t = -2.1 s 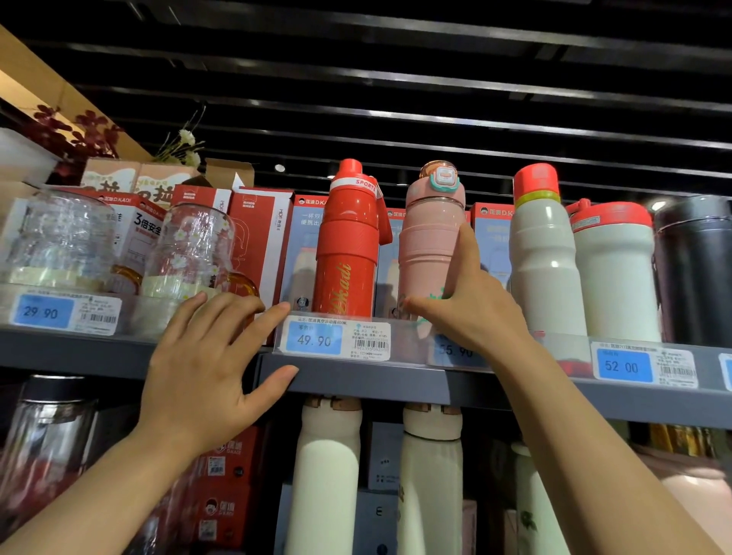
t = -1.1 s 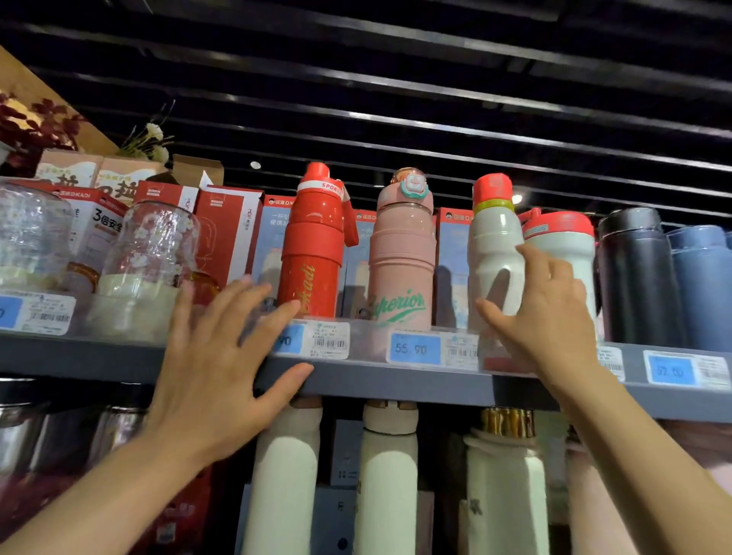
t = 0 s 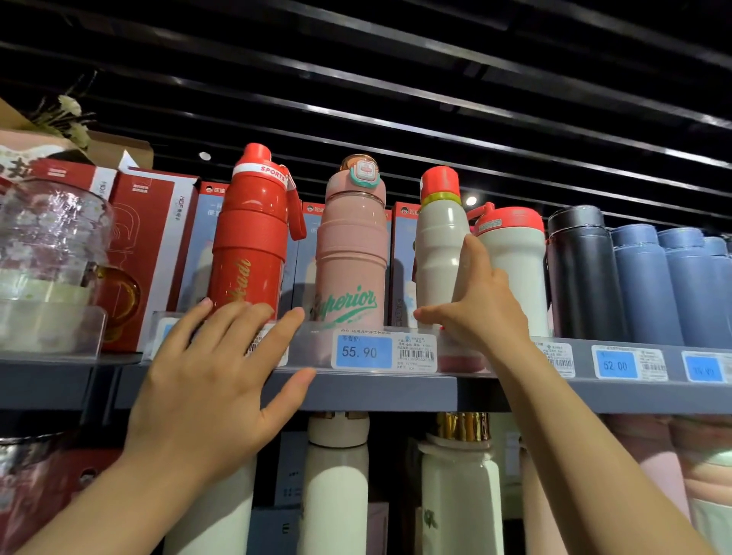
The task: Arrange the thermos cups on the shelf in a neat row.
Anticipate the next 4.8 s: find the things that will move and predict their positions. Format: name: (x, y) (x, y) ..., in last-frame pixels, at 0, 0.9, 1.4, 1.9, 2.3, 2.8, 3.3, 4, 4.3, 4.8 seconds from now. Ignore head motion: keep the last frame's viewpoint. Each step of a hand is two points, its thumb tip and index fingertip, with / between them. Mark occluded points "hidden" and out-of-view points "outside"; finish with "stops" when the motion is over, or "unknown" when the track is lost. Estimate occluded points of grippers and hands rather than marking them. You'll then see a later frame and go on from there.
left hand: (295, 361)/(277, 313) (295, 359)/(276, 311) (294, 358)/(277, 310) (293, 357)/(278, 309) (291, 356)/(277, 307) (293, 356)/(279, 307) (293, 357)/(280, 309) (293, 358)/(277, 312) (383, 378)/(354, 325) (494, 363)/(453, 319)
right hand: (415, 313)/(466, 233) (408, 304)/(460, 230) (413, 304)/(466, 235) (413, 300)/(463, 238) (411, 303)/(470, 235) (418, 301)/(471, 239) (419, 301)/(469, 242) (438, 290)/(480, 243) (518, 302)/(557, 253) (508, 300)/(541, 243)

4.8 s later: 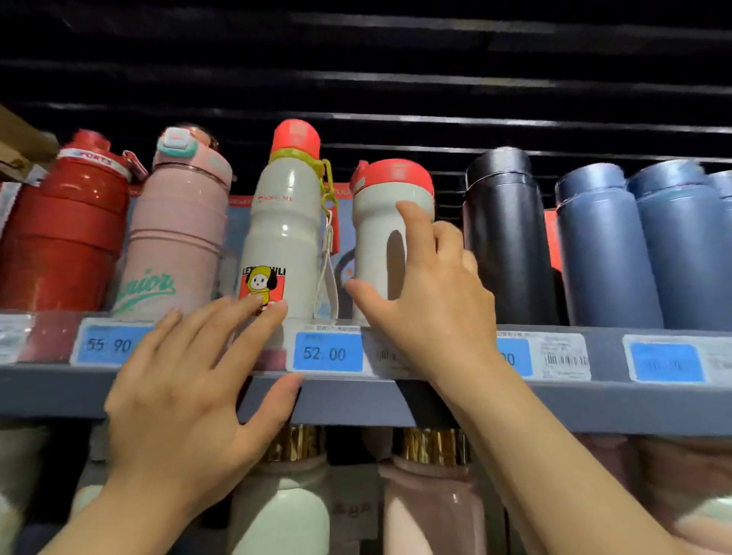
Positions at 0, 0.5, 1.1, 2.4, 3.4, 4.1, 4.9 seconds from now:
left hand: (286, 358)/(270, 305) (289, 356)/(268, 309) (284, 365)/(271, 307) (284, 366)/(271, 313) (280, 366)/(269, 313) (284, 373)/(271, 315) (467, 387)/(440, 322)
right hand: (353, 277)/(399, 199) (370, 281)/(423, 209) (353, 283)/(432, 200) (350, 290)/(433, 207) (371, 290)/(436, 203) (378, 254)/(434, 191) (486, 290)/(546, 201)

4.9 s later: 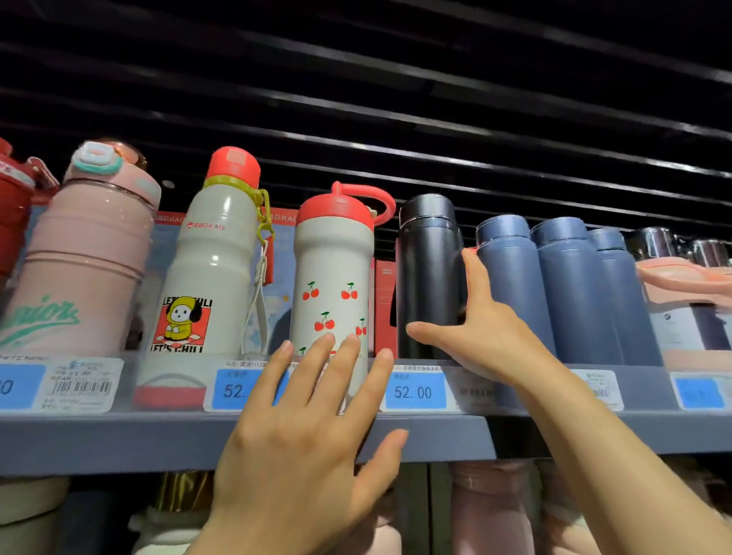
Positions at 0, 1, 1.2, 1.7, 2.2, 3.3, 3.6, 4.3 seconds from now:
right hand: (411, 324)/(464, 245) (406, 318)/(489, 251) (400, 311)/(489, 253) (397, 309)/(487, 255) (397, 312)/(486, 252) (409, 319)/(471, 244) (403, 321)/(470, 248) (519, 323)/(556, 276)

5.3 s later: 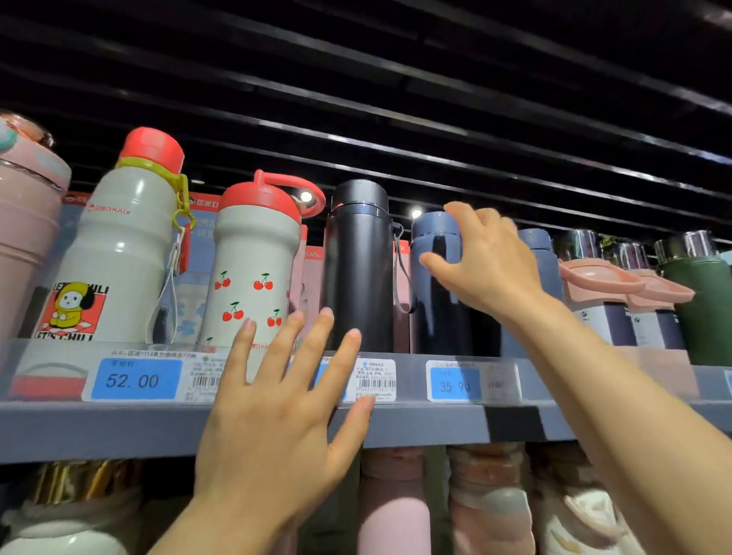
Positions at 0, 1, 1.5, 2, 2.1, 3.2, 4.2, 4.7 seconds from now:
blue thermos with strap: (440, 294) (434, 292) (433, 293) (440, 248) (440, 248) (436, 289) (430, 286) (427, 286)
left hand: (354, 390)/(336, 333) (348, 389)/(325, 340) (350, 385)/(325, 339) (332, 408)/(314, 338) (278, 398)/(248, 332) (235, 393)/(212, 339) stops
right hand: (426, 249)/(451, 204) (420, 326)/(460, 260) (416, 331)/(464, 263) (381, 289)/(418, 224) (338, 296)/(389, 230) (417, 325)/(466, 278) (402, 323)/(466, 273) (398, 322)/(460, 272)

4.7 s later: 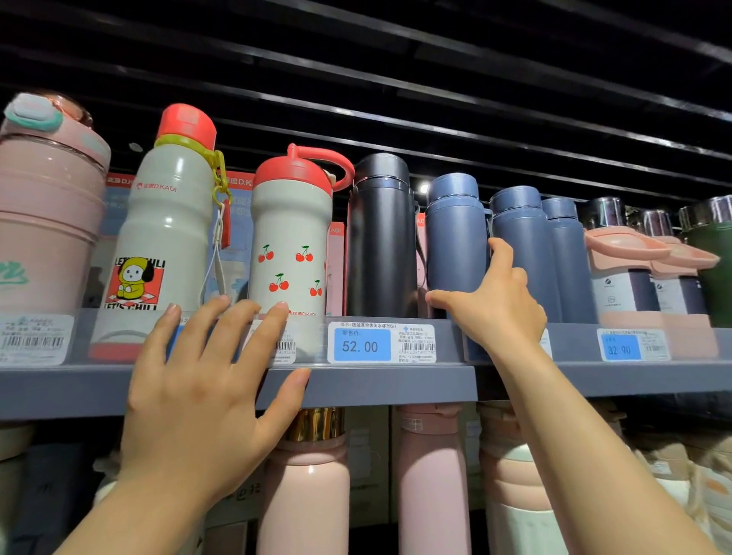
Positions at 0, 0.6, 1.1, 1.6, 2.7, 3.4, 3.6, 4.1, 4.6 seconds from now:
left hand: (292, 356)/(260, 308) (322, 368)/(299, 314) (489, 345)/(451, 314) (491, 346)/(451, 317) stops
right hand: (430, 292)/(489, 242) (465, 282)/(508, 246) (536, 288)/(561, 238) (512, 284)/(549, 237) (508, 281)/(559, 235) (506, 284)/(557, 231) (503, 287)/(559, 231) (504, 287)/(558, 231) (575, 262)/(606, 231)

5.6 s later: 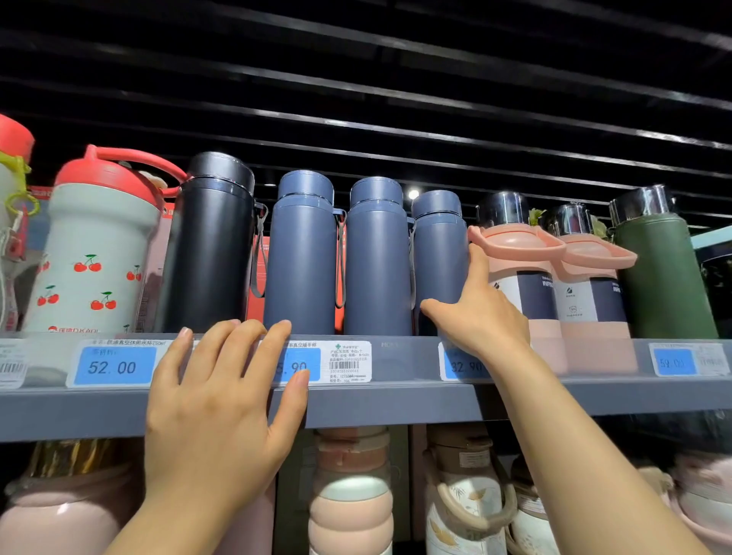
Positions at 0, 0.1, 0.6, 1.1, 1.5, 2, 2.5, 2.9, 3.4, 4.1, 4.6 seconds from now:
left hand: (286, 365)/(264, 325) (286, 365)/(264, 325) (287, 367)/(267, 327) (286, 369)/(266, 329) (288, 368)/(266, 329) (284, 366)/(264, 326) (501, 375)/(473, 330) (511, 369)/(478, 332) (512, 369)/(478, 332) stops
right hand: (430, 301)/(472, 243) (434, 301)/(473, 242) (421, 294)/(483, 237) (420, 291)/(480, 241) (430, 297)/(473, 242) (432, 293)/(470, 248) (546, 287)/(565, 233) (536, 276)/(540, 259) (545, 266)/(549, 251) (539, 247)/(539, 241) (535, 251)/(534, 245)

